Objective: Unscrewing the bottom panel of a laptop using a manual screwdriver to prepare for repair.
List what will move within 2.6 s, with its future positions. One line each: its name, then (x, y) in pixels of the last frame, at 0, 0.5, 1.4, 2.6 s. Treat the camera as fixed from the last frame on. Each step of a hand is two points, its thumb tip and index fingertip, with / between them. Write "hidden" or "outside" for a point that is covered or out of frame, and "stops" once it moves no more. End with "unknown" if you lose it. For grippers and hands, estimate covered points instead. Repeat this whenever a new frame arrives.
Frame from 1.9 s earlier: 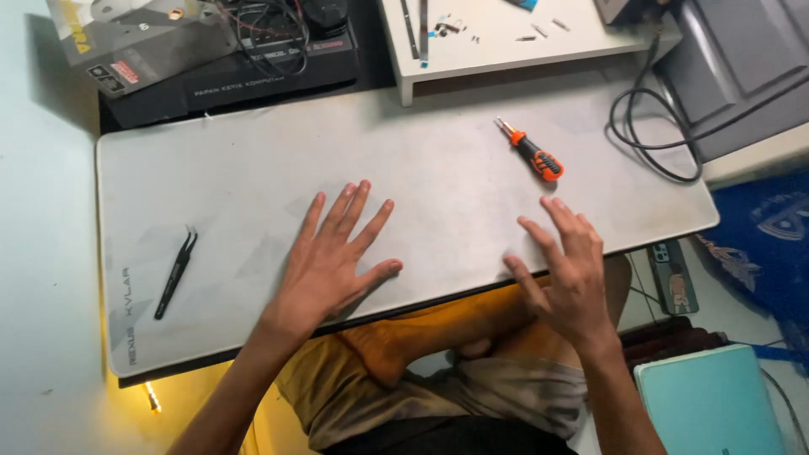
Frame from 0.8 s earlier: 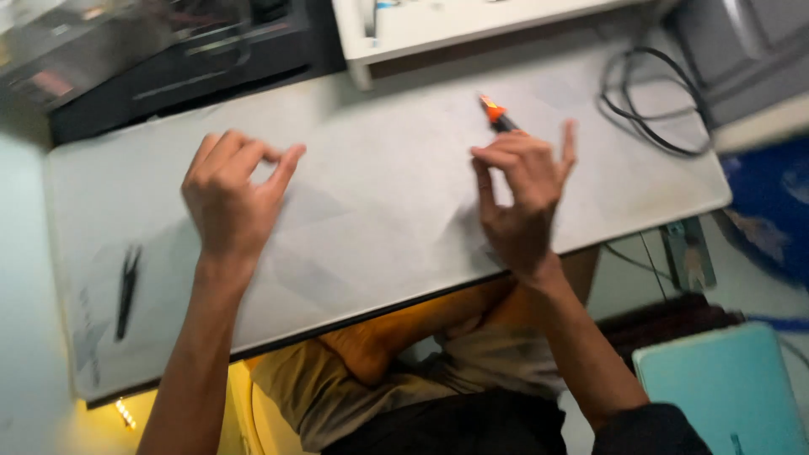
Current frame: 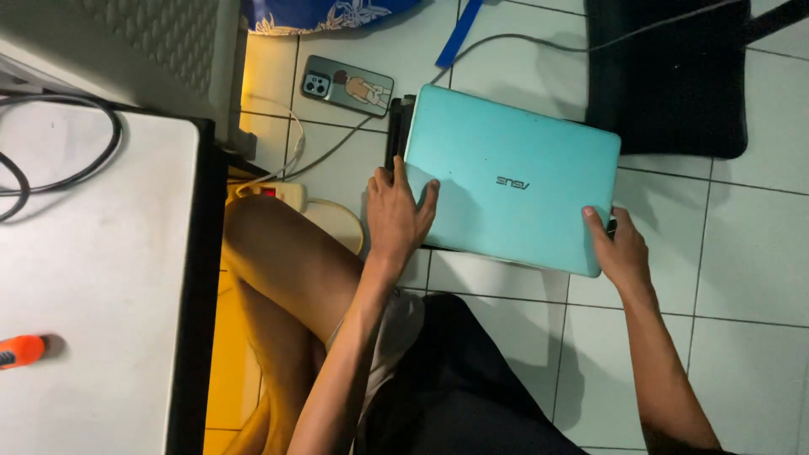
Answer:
turquoise ASUS laptop: (511, 181) (501, 195) outside outside
left hand: (436, 184)/(397, 159) (426, 176)/(392, 177) outside outside
right hand: (584, 210)/(608, 213) (567, 224)/(586, 233) outside/(89, 433) outside

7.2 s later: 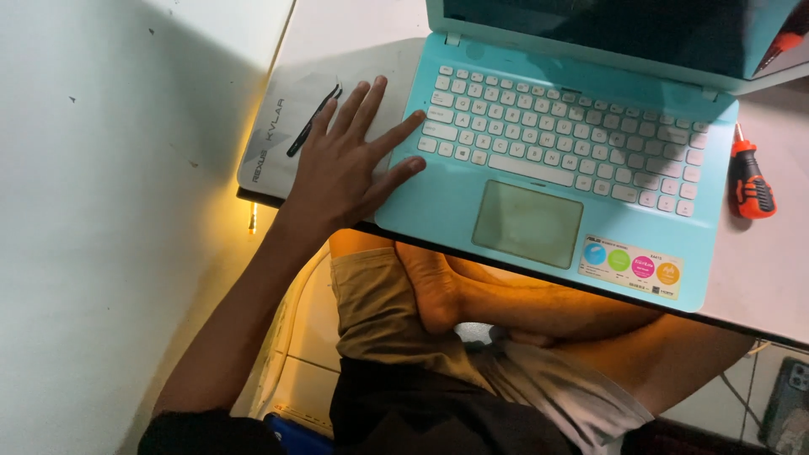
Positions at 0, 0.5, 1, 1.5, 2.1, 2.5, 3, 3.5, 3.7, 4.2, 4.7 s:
turquoise ASUS laptop: hidden hidden (554, 175) (574, 181) (574, 181) (579, 183) (581, 160) (612, 50) (676, 6) (644, 106) (577, 188)
left hand: (419, 165)/(419, 113) (435, 160)/(441, 111) (411, 305)/(412, 263) (450, 280)/(483, 206) (432, 253)/(466, 216) (451, 251)/(464, 210) (462, 185)/(441, 140) outside outside (429, 54)/(421, 90) (438, 113)/(401, 163)

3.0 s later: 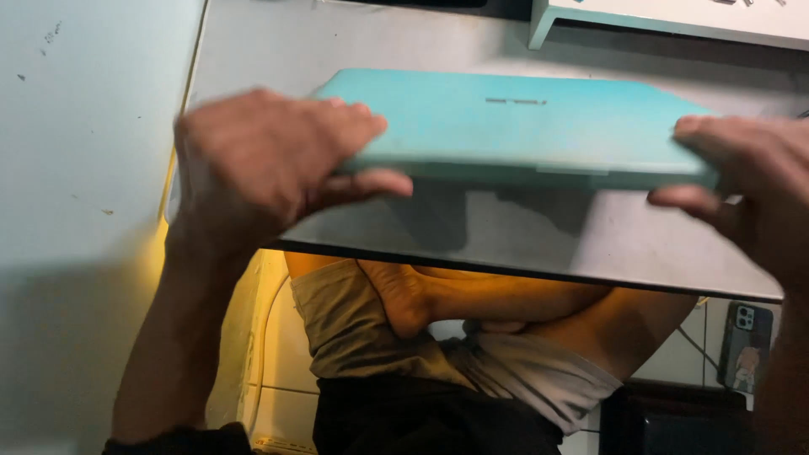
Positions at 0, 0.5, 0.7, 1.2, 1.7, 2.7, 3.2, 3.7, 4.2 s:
turquoise ASUS laptop: (512, 126) (518, 14) outside (555, 63) (516, 154) (514, 149) (507, 144) (538, 152) (520, 153)
orange and black screwdriver: (687, 136) (687, 136) (687, 136) (687, 136) (687, 136) (687, 136) (754, 94) outside (783, 40)
left hand: (395, 172)/(367, 130) outside outside (333, 45)/(339, 83) (364, 104)/(341, 162) (417, 59)/(409, 2) (462, 33)/outside (447, 39)/(424, 31) (458, 35)/(435, 20)
right hand: (663, 191)/(680, 128) outside outside (802, 32)/outside (662, 115)/(677, 99) (653, 83)/(697, 143) (740, 78)/(756, 73) (781, 70)/(782, 61) (695, 53)/(689, 33)

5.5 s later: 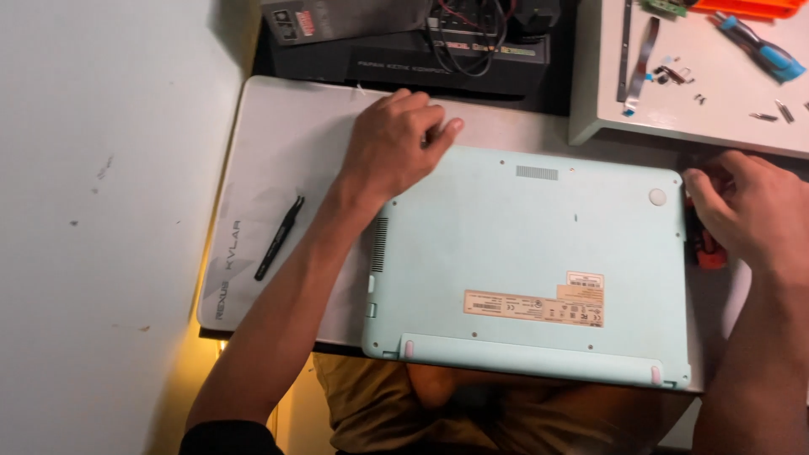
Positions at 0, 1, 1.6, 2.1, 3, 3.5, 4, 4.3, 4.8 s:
orange and black screwdriver: (708, 238) (694, 245) (694, 245) (694, 245) (694, 245) (694, 245) (694, 245) (694, 245) (805, 224)
left hand: (455, 123)/(430, 137) (479, 148)/(471, 150) (403, 108)/(383, 131) (369, 124)/(366, 123) (403, 307)/(385, 244) (408, 355)/(362, 284) (408, 338)/(380, 268) (443, 305)/(418, 214) (425, 211)/(399, 133)
right hand: (699, 175)/(716, 179) (558, 204)/(566, 162) (564, 204)/(569, 166) (564, 208)/(568, 170) (570, 200)/(572, 166) (571, 190)/(573, 157) (691, 148)/(705, 163) (689, 209)/(704, 185) (797, 198)/(761, 176)

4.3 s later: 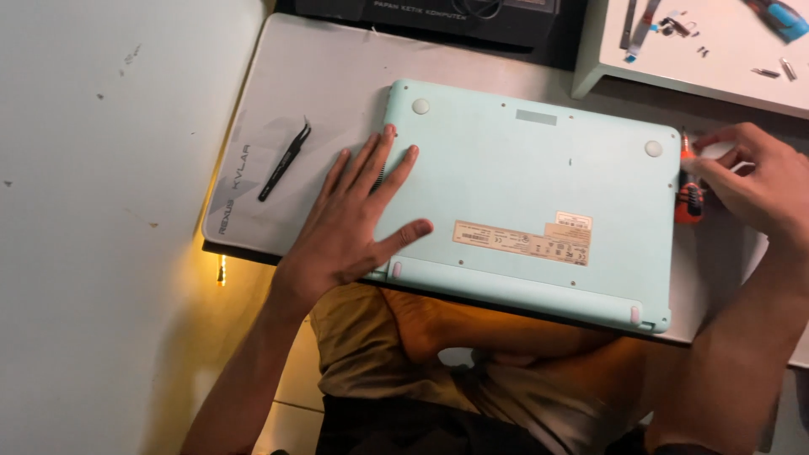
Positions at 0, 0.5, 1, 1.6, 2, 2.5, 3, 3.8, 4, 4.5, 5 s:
orange and black screwdriver: (689, 187) (780, 134) (632, 86) (403, 3) (401, 13) (375, 24) (379, 22) (382, 24) (377, 28) (378, 30) (371, 39)
left hand: (429, 226)/(412, 145) (421, 147)/(400, 72) (407, 110)/(420, 87) (415, 104)/(421, 86) (418, 105)/(422, 88) (413, 104)/(423, 89) (403, 92)/(424, 83) (424, 87)/(428, 75) (438, 85)/(440, 76) (416, 76)/(432, 78) (400, 74)/(427, 74)
right hand: (689, 169)/(708, 147) (795, 146)/(762, 128) (662, 128)/(669, 92) (487, 47)/(487, 48) (466, 65)/(474, 56) (438, 49)/(459, 39) (432, 60)/(459, 54) (430, 53)/(456, 44) (416, 51)/(463, 52) (427, 50)/(473, 58) (423, 58)/(455, 59)

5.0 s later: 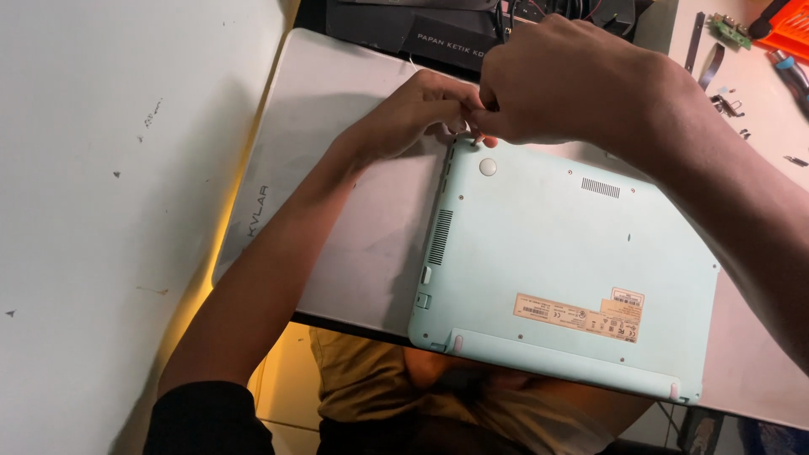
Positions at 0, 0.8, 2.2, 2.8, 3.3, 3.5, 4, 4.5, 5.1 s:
orange and black screwdriver: (485, 130) (488, 124) (517, 102) (508, 92) (510, 93) stops
left hand: (460, 125)/(490, 131) (456, 128)/(487, 128) (456, 100)/(470, 106) (447, 114)/(461, 119) (439, 104)/(458, 108) (451, 130)/(478, 134) (460, 133)/(481, 139) (456, 139)/(482, 144) (451, 139)/(480, 141)
right hand: (487, 109)/(520, 117) (501, 137)/(502, 123) (493, 100)/(512, 87) (483, 96)/(528, 68) (507, 94)/(513, 66) (502, 75)/(528, 67) (508, 104)/(525, 63) (498, 90)/(526, 75) (496, 97)/(525, 66)

